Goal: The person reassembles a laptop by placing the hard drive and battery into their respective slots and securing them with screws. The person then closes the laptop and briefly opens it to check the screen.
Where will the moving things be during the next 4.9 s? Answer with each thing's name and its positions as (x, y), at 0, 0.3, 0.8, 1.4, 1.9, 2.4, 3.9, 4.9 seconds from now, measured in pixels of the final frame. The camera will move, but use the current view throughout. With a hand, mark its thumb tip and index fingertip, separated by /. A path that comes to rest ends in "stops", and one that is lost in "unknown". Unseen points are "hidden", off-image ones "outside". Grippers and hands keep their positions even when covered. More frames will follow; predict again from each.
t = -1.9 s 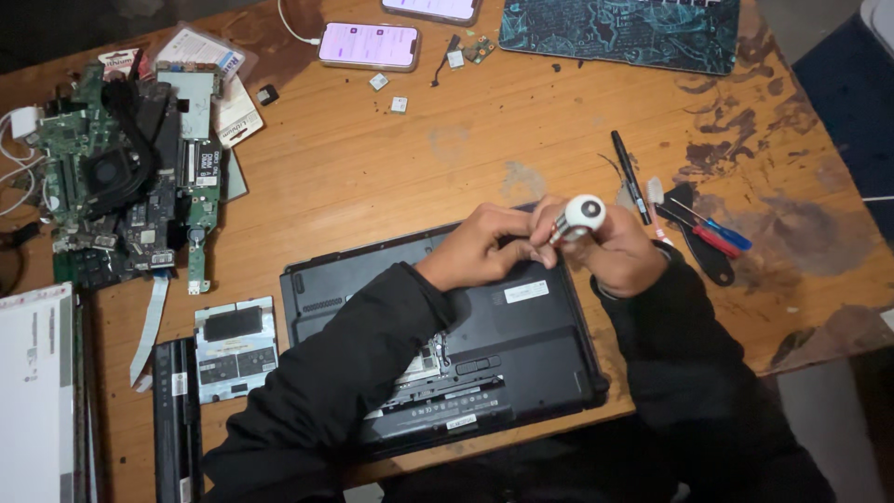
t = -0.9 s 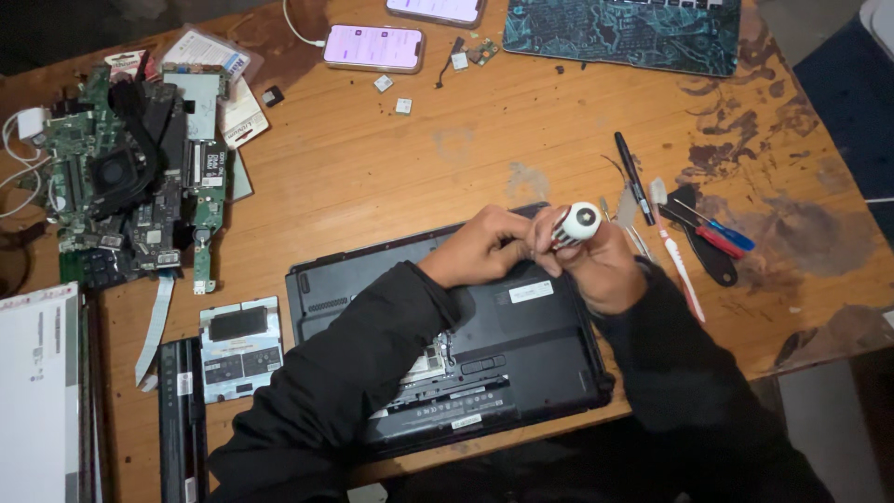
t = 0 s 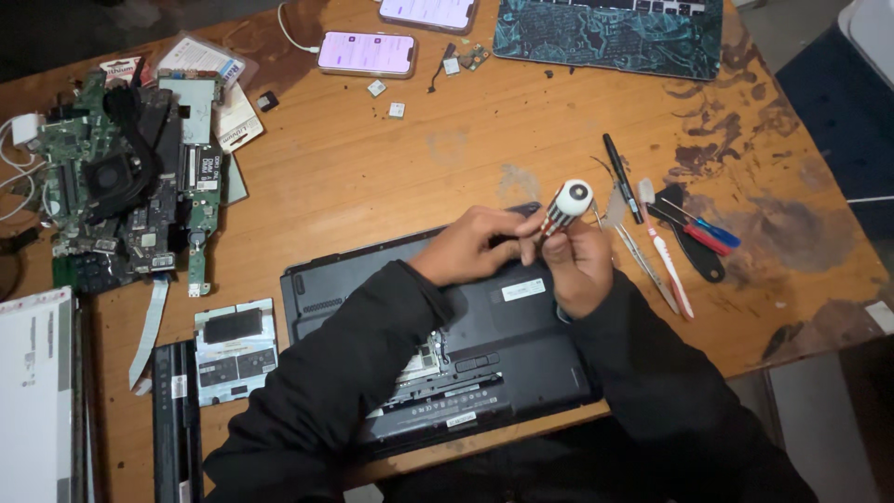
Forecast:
screwdriver with stars-and-stripes handle: (556, 221) (556, 209) (665, 195) (656, 195) (636, 197) (644, 194) (567, 219) (567, 219)
left hand: (526, 251)/(533, 247) (516, 257)/(518, 204) (503, 229)/(504, 211) (518, 254)/(492, 233) (352, 280)/(331, 278) (179, 346)/(183, 337) (289, 361)/(209, 343) (286, 356)/(212, 340)
right hand: (551, 240)/(521, 232) (536, 228)/(533, 222) (626, 194)/(616, 191) (616, 197)/(606, 193) (599, 201)/(590, 197) (606, 203)/(601, 213) (587, 127)/(616, 78) (571, 114)/(594, 61)

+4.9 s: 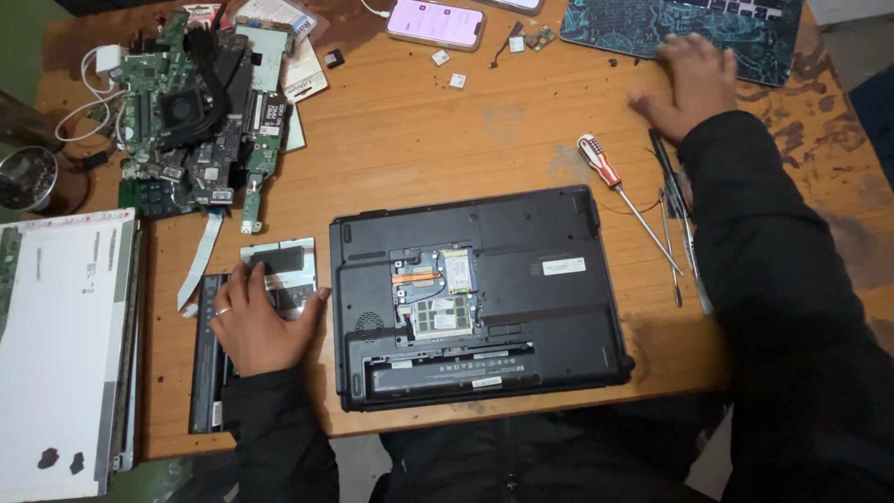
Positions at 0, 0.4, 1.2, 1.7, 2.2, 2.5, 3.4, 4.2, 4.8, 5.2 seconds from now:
black laptop cover panel with silver underside: (281, 278) (281, 278) (281, 278) (281, 278) (289, 293) (288, 295) (273, 316) (432, 269) (432, 289) (432, 292)
left hand: (325, 292)/(259, 267) (320, 292)/(259, 266) (310, 293)/(273, 280) (312, 296)/(263, 271) (320, 301)/(255, 266) (312, 302)/(259, 270) (251, 315)/(259, 238) (390, 266)/(393, 231) (412, 295)/(420, 262) (413, 303)/(419, 268)
right hand: (632, 99)/(662, 49) (633, 87)/(675, 39) (688, 134)/(708, 80) (640, 281)/(665, 222) (618, 313)/(643, 249) (619, 322)/(647, 256) (591, 307)/(609, 238) (482, 296)/(488, 208) (482, 321)/(474, 254) (479, 329)/(474, 259)

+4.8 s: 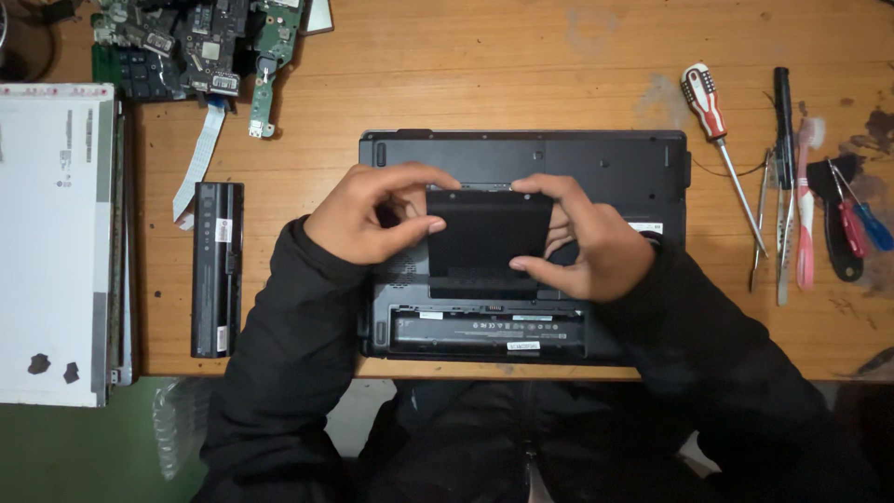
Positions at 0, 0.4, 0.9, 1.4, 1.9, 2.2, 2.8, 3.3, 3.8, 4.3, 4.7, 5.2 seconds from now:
screwdriver with stars-and-stripes handle: (721, 142) (721, 142) (721, 142) (721, 142) (721, 142) (721, 142) (721, 142) (721, 142) (721, 142) (721, 142) (721, 142) (740, 81)
left hand: (440, 227)/(453, 188) (441, 237)/(452, 195) (446, 246)/(446, 188) (450, 243)/(449, 187) (478, 253)/(472, 194) (476, 255)/(469, 197) (493, 267)/(481, 197) (511, 307)/(486, 195) (498, 323)/(449, 200) (497, 316)/(450, 200) (496, 313)/(463, 194) (482, 191)/(477, 167)
right hand: (521, 265)/(523, 183) (515, 273)/(523, 191) (511, 266)/(516, 183) (511, 263)/(512, 183) (509, 252)/(504, 181) (505, 255)/(501, 196) (514, 185)/(531, 169) (503, 186)/(523, 157) (493, 187)/(487, 127) (484, 189)/(489, 131) (611, 145)/(622, 117) (759, 115)/(755, 113)

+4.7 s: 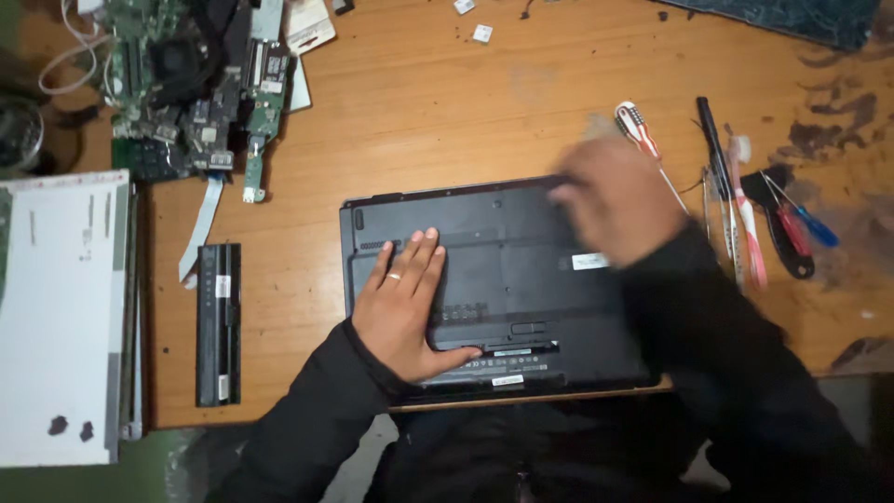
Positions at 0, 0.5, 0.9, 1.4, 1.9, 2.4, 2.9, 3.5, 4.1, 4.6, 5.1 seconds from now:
screwdriver with stars-and-stripes handle: (655, 162) (662, 132) (588, 147) (546, 191) (491, 197) (497, 193) (491, 204) (490, 180) (489, 212) (487, 200) (488, 212)
left hand: (475, 352)/(435, 247) (451, 244)/(445, 223) (453, 232)/(458, 220) (451, 233)/(462, 225) (476, 222)/(482, 218) (477, 227)/(484, 213) (476, 227)/(486, 212) (474, 221)/(488, 200) (475, 230)/(475, 223) (473, 224)/(471, 222) (469, 227)/(478, 229)
right hand: (557, 195)/(564, 172) (686, 158)/(683, 157) (540, 173)/(534, 177) (506, 214)/(502, 219) (491, 226)/(478, 221) (488, 224)/(484, 215) (472, 237)/(480, 212) (482, 226)/(480, 198) (478, 231)/(483, 221) (491, 226)/(481, 181) (490, 223)/(477, 221)

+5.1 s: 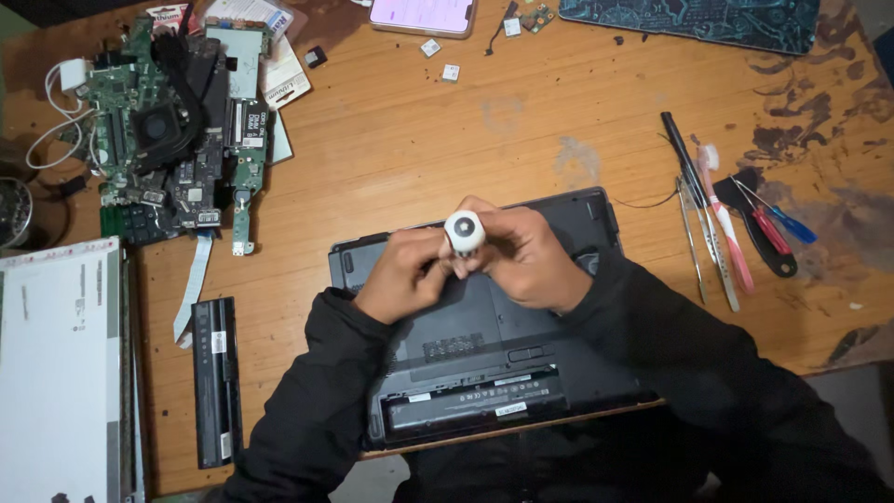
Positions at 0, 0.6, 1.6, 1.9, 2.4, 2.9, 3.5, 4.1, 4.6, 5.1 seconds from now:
screwdriver with stars-and-stripes handle: (464, 247) (403, 242) (383, 215) (385, 215) (385, 228) (383, 247) (376, 245) (363, 259) (366, 260) (383, 246)
left hand: (450, 261)/(457, 263) (413, 255)/(416, 254) (397, 264)/(399, 257) (398, 265)/(400, 258) (396, 272)/(403, 266) (400, 274)/(401, 276) (395, 276)/(389, 268) (392, 271)/(383, 268) (392, 271)/(387, 264) (388, 266)/(389, 271)
right hand: (466, 257)/(452, 257) (422, 248)/(422, 242) (388, 230)/(378, 235) (389, 233)/(378, 234) (394, 255)/(389, 245) (389, 276)/(395, 261) (385, 266)/(390, 256) (381, 285)/(365, 256) (378, 274)/(370, 265) (395, 260)/(371, 242)

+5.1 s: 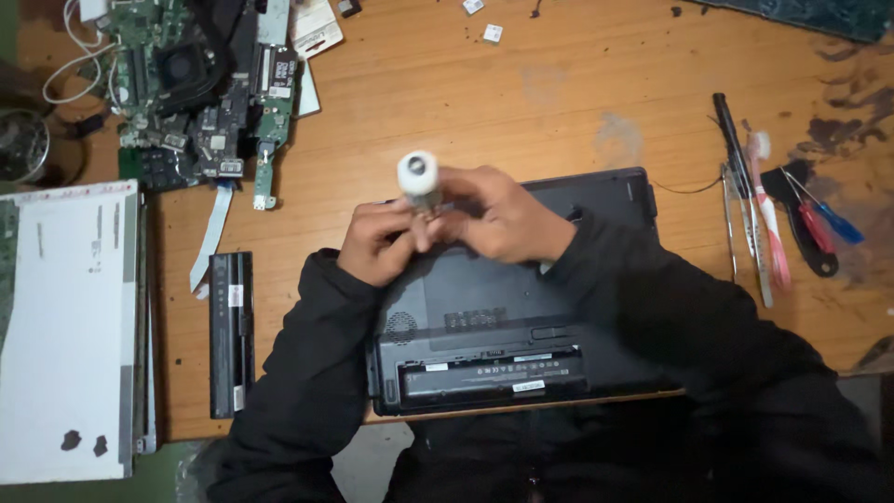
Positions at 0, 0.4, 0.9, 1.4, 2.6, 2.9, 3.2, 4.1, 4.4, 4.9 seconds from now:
screwdriver with stars-and-stripes handle: (426, 205) (441, 205) (439, 216) (429, 222) (493, 166) (611, 90) (692, 111) (755, 47) (863, 133) outside
left hand: (423, 228)/(424, 234) (426, 271)/(394, 235) (435, 271)/(403, 234) (441, 243)/(440, 231) (433, 321)/(413, 283) (448, 253)/(416, 242) (477, 281)/(472, 251) (484, 295)/(493, 261) stops
right hand: (436, 221)/(413, 199) (441, 218)/(434, 218) (443, 237)/(437, 230) (433, 243)/(431, 232) (462, 198)/(470, 190) (585, 121)/(574, 120) (671, 131)/(659, 134) (736, 102)/(756, 57) (874, 90)/(893, 56) outside

